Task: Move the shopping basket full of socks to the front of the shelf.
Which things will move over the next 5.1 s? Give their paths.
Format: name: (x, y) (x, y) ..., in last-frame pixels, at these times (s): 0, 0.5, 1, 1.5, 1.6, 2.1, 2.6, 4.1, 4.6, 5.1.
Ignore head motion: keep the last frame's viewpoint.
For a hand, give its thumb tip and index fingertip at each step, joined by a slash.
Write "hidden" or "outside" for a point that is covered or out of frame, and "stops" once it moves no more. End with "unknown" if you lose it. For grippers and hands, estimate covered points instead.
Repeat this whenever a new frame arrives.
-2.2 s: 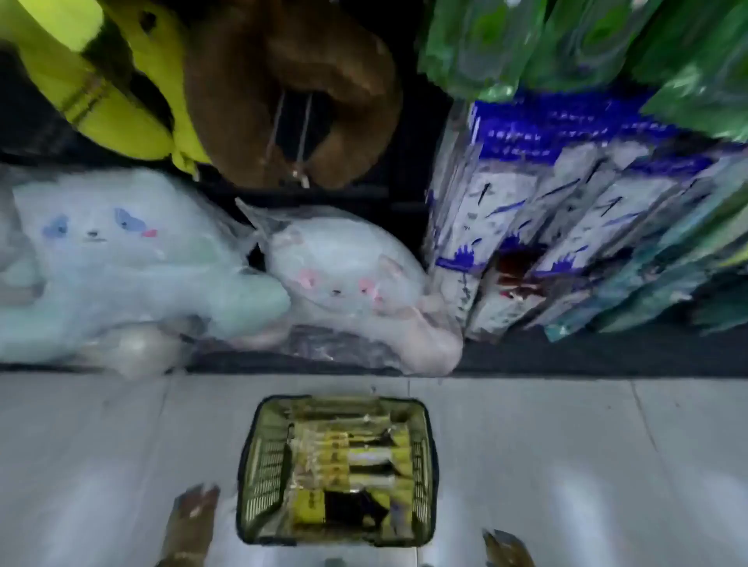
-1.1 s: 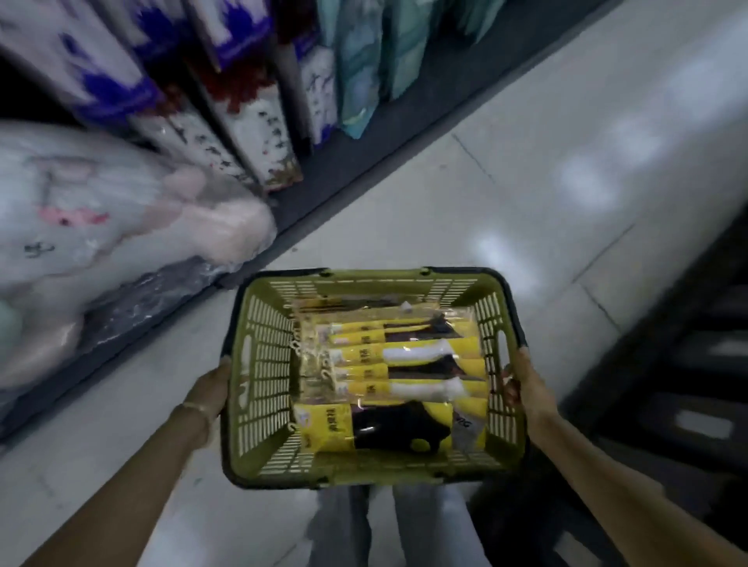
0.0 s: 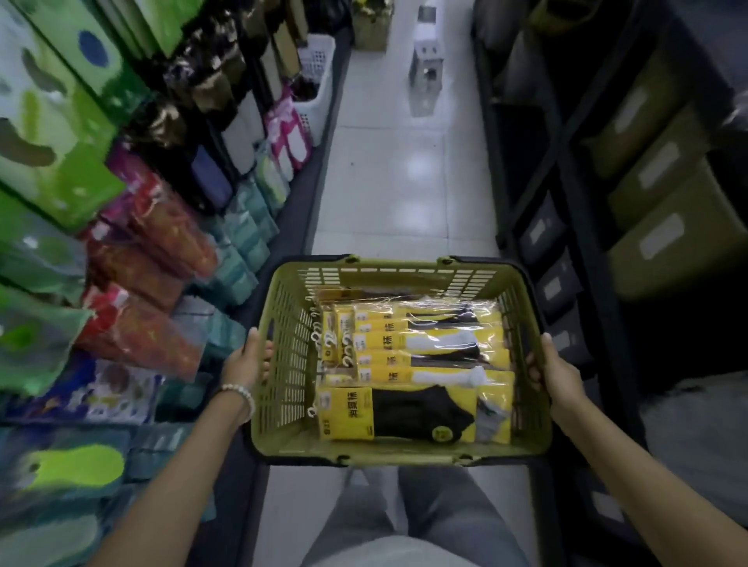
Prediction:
green shopping basket: (400, 360) (425, 96) outside outside outside outside outside outside (366, 14) outside
left hand: (256, 327)/(276, 346) (313, 141)/(327, 158) (335, 26)/(345, 43) outside outside outside outside (358, 50)/(363, 51) (357, 67)/(361, 69) (367, 43)/(358, 56)
right hand: (541, 334)/(527, 363) (519, 143)/(509, 163) (495, 33)/(485, 48) outside outside outside outside (360, 11)/(367, 21) (361, 27)/(367, 33) (368, 36)/(363, 38)

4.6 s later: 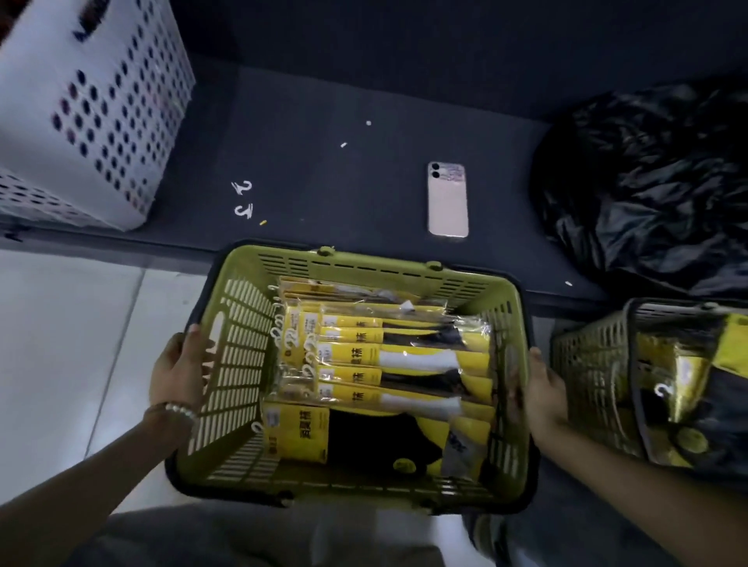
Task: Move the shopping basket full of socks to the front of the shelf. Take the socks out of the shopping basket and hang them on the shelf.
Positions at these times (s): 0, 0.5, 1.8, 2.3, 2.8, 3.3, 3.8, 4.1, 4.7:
green shopping basket: (360, 374) outside outside hidden hidden hidden hidden hidden hidden
left hand: (194, 323)/(213, 345) (313, 377)/(290, 332) outside unknown
right hand: (539, 349)/(514, 377) (404, 384)/(404, 355) (378, 84)/outside unknown

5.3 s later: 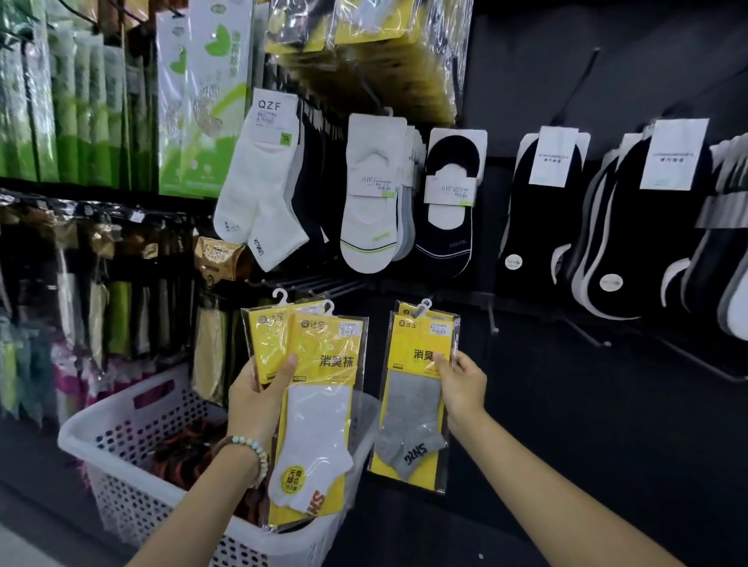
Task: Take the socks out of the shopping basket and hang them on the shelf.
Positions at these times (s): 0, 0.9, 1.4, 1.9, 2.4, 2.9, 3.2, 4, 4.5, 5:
yellow pack of gray socks: (415, 400) (434, 352) (434, 352) hidden hidden hidden hidden hidden hidden hidden
yellow pack of white socks with red lettering: (318, 419) (389, 449) (419, 421) (419, 374) (427, 336) hidden hidden hidden hidden hidden
yellow pack of black socks with red lettering: (275, 380) (340, 413) (320, 416) (332, 420) (393, 441) (410, 408) (415, 379) (398, 371) stops
left hand: (295, 353)/(291, 345) (348, 372)/(355, 369) (306, 350)/(313, 357) (323, 361)/(328, 358) (392, 380)/(396, 383) (399, 363)/(384, 344) (407, 369)/(389, 351) outside outside outside
right hand: (434, 354)/(431, 352) (419, 376)/(415, 376) (439, 351)/(436, 357) (446, 363)/(452, 373) (426, 380)/(418, 374) (435, 350)/(429, 350) (439, 358)/(439, 360) outside outside outside

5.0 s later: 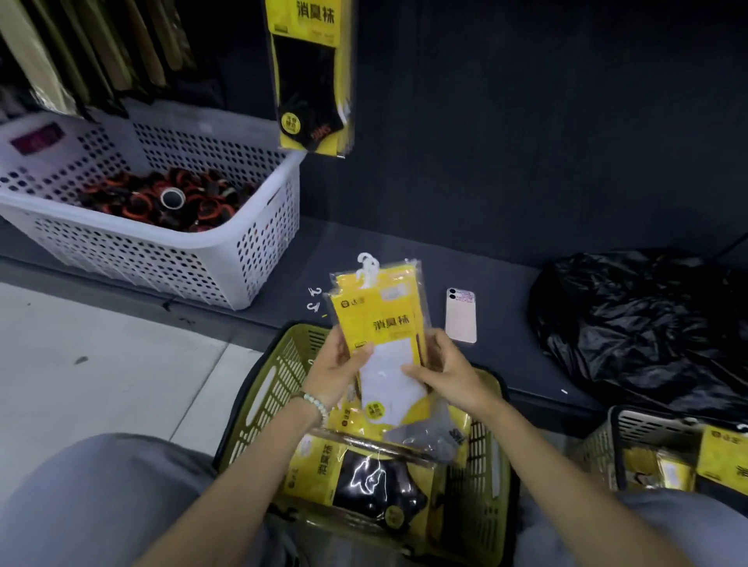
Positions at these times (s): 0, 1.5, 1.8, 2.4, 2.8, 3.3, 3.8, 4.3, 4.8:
yellow pack of white socks: (383, 347) (299, 83) (296, 73) outside outside hidden hidden hidden hidden
yellow pack of black socks: hidden hidden hidden hidden (162, 117) (163, 120) (171, 124) (246, 151) (307, 78)
left hand: (372, 346)/(368, 324) (100, 49)/(117, 111) (68, 44)/(88, 102) (136, 46)/(150, 84) (143, 36)/(171, 53) (109, 51)/(129, 94) (117, 55)/(133, 82) (203, 69)/(199, 67) (128, 63)/(148, 70)
right hand: (405, 365)/(410, 343) (325, 14)/outside (316, 9)/outside (233, 61)/(246, 74) (268, 69)/(271, 90) (320, 8)/(309, 11) (341, 75)/(351, 84) (261, 92)/(284, 108) (340, 17)/(332, 11)

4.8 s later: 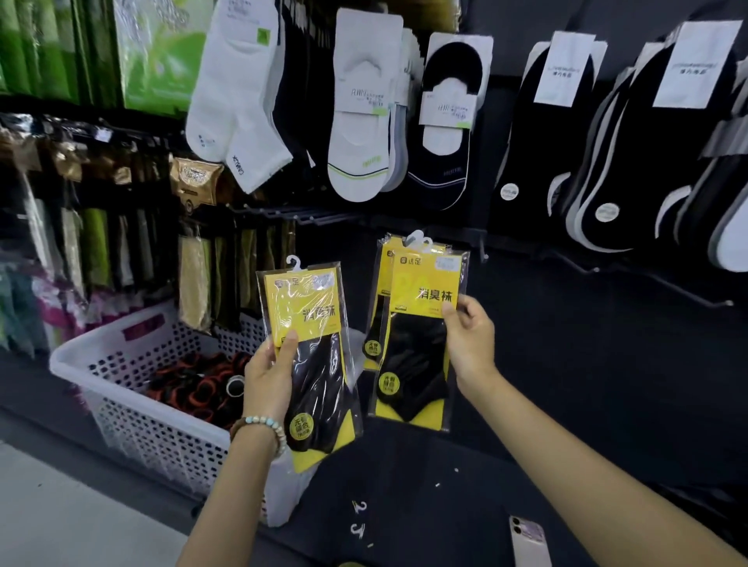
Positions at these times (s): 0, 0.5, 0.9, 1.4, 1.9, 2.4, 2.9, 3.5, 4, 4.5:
yellow pack of black socks: (418, 339) (407, 314) (412, 289) hidden hidden hidden hidden hidden hidden hidden
yellow pack of black socks: (310, 366) (324, 369) (375, 395) (400, 334) (402, 316) stops
yellow pack of gray socks: hidden hidden hidden hidden hidden outside outside outside (459, 465) (412, 410)
left hand: (292, 328)/(296, 325) (307, 332)/(311, 325) (363, 352)/(371, 351) (378, 301)/(370, 286) (375, 362)/(368, 345) outside outside outside (438, 453)/(439, 442) (396, 370)/(387, 348)
right hand: (447, 301)/(440, 296) (430, 322)/(437, 327) (401, 352)/(397, 348) (429, 297)/(428, 296) (439, 379)/(438, 380) outside outside outside (523, 507)/(532, 487) (424, 353)/(421, 360)

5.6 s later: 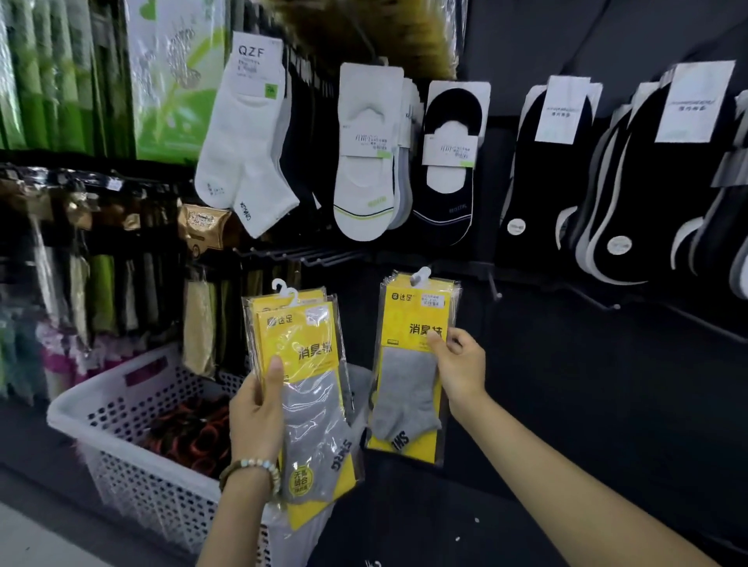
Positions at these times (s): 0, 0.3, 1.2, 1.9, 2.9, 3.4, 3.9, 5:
yellow pack of gray socks: (411, 369) (416, 342) (427, 295) hidden hidden hidden hidden hidden
yellow pack of gray socks with round sticker: (306, 409) (327, 414) (422, 412) (416, 349) (400, 333) hidden hidden hidden
yellow pack of black socks: hidden hidden (338, 412) (335, 415) (437, 392) (416, 361) (425, 331) hidden
yellow pack of black socks with red lettering: hidden hidden hidden hidden (324, 406) (335, 408) (369, 420) (415, 359)
left hand: (276, 356)/(275, 392) (297, 359)/(292, 398) (316, 359)/(324, 376) (307, 362)/(316, 389) (297, 359)/(301, 382) (308, 360)/(312, 381) (351, 370)/(365, 374) (386, 425)/(381, 407)
right hand: (431, 329)/(431, 335) (435, 326)/(447, 338) (451, 355)/(442, 357) (444, 358)/(457, 361) (451, 344)/(450, 340) (433, 343)/(440, 353) (403, 382)/(398, 385) (459, 422)/(455, 415)

